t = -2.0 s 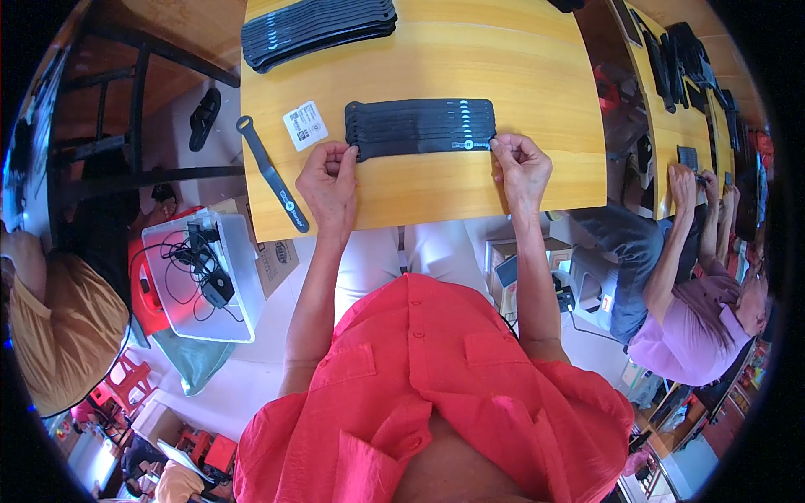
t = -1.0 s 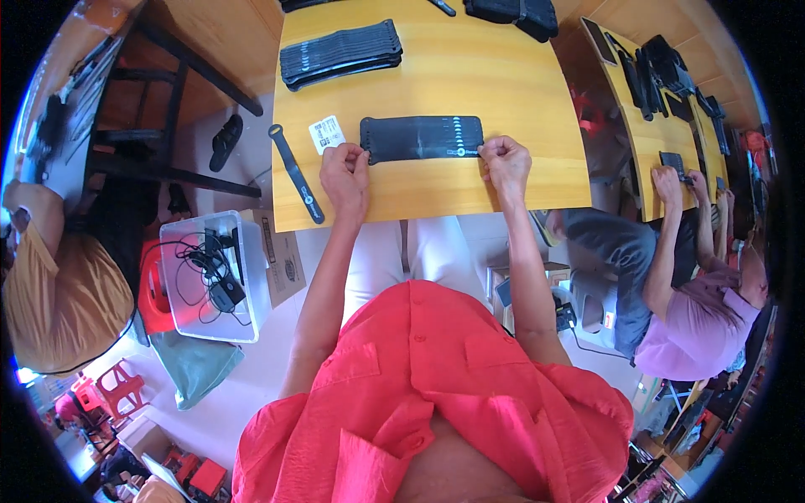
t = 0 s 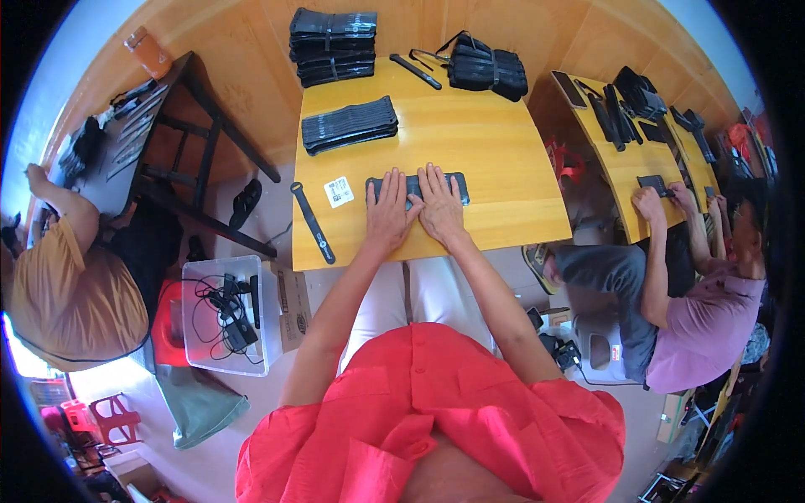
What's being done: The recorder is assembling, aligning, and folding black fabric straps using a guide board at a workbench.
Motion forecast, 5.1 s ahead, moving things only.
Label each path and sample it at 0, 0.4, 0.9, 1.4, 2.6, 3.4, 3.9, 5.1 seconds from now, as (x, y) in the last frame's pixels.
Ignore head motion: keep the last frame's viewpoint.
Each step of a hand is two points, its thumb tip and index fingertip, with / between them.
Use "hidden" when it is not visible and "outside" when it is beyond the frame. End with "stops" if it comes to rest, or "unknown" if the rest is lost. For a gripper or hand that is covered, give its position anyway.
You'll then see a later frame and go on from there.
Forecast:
black strap with white logo: (312, 224) (312, 224) (311, 225) (310, 226) (425, 228) (420, 210) stops
left hand: (420, 204)/(401, 173) (418, 205)/(398, 175) (331, 201)/(297, 188) (291, 197)/(284, 193) (369, 230)/(370, 225) (369, 215)/(367, 212) stops
right hand: (413, 194)/(424, 168) (420, 195)/(432, 169) (476, 182)/(482, 170) (480, 185)/(478, 181) (478, 222)/(477, 223) (471, 204)/(471, 207) stops

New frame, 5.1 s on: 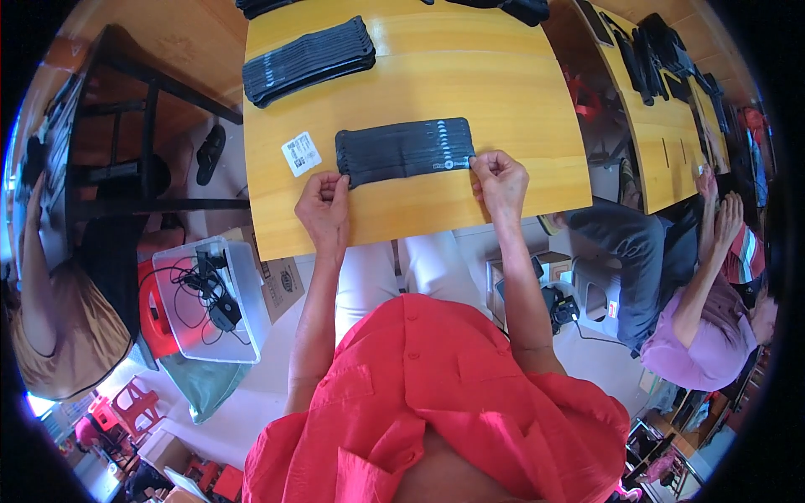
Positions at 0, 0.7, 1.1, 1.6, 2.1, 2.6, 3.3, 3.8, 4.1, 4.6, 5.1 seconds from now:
sheet of overlapping black straps: (405, 147) (405, 147) (405, 147) (405, 147) (405, 147) (405, 147) (405, 147) (405, 147) (412, 143) (416, 148) (521, 217)
right hand: (475, 158)/(476, 167) (477, 155)/(478, 165) (475, 155)/(479, 162) (476, 147)/(477, 153) (398, 107)/(419, 78) (397, 108)/(417, 79) (511, 130)/(519, 119) (509, 132)/(511, 123) stops

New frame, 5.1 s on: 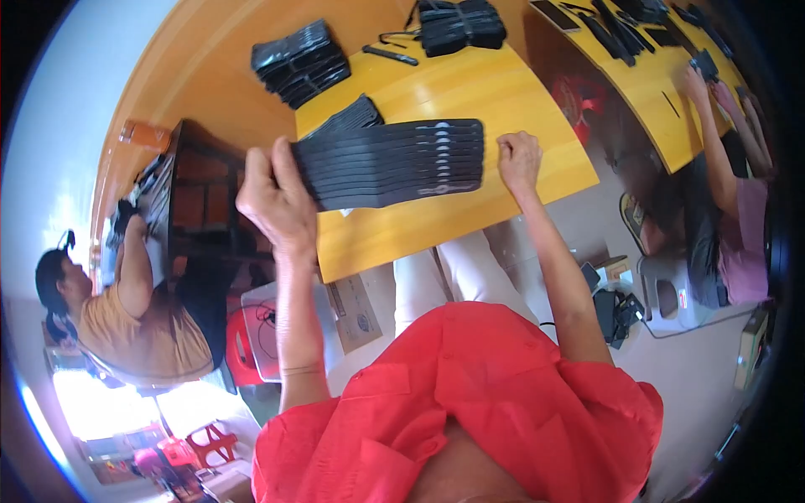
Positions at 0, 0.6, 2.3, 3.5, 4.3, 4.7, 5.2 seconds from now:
sheet of overlapping black straps: (387, 163) (320, 215) (366, 234) (361, 237) (335, 126) (341, 129) (335, 131)
left hand: (290, 142)/(289, 168) (316, 222)/(304, 236) (401, 261)/(366, 237) (336, 269)/(332, 254) (303, 138)/(300, 139) (308, 142)/(301, 143) (321, 121)/(304, 110)
right hand: (504, 143)/(503, 141) (507, 142)/(504, 138) (348, 227)/(341, 201) (394, 180)/(398, 164) (377, 98)/(379, 92) (380, 104)/(380, 93) (335, 110)/(334, 94)

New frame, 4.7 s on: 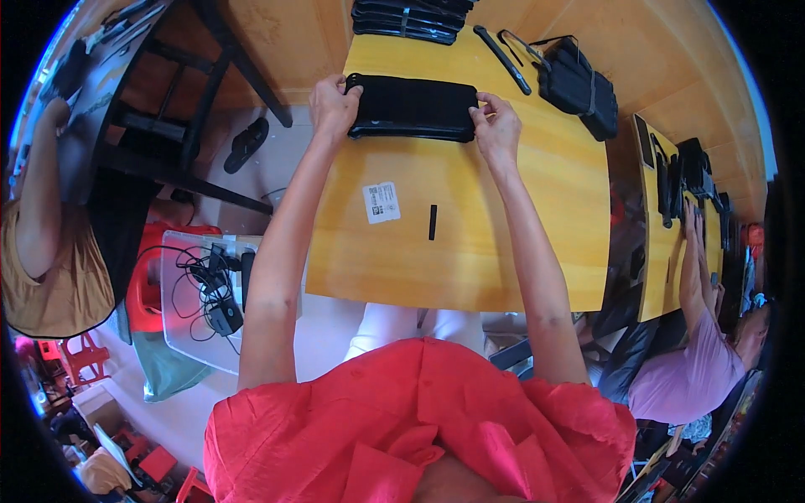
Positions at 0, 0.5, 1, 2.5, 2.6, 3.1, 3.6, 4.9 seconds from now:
tied bundle of black straps: (585, 83) (585, 83) (585, 83) (576, 82) (576, 79) (586, 73) (582, 66) (603, 92)
left hand: (360, 88)/(345, 82) (407, 82)/(393, 53) (406, 98)/(397, 73) (358, 244)/(358, 237) (358, 245)/(358, 238) (364, 240)/(363, 236) (367, 243)/(367, 239) (588, 145)/(584, 112)
right hand: (473, 108)/(480, 97) (436, 85)/(445, 65) (418, 101)/(425, 81) (603, 93)/(603, 111) (603, 90)/(604, 109) (614, 72)/(624, 84) (619, 64)/(617, 75) (636, 77)/(633, 88)

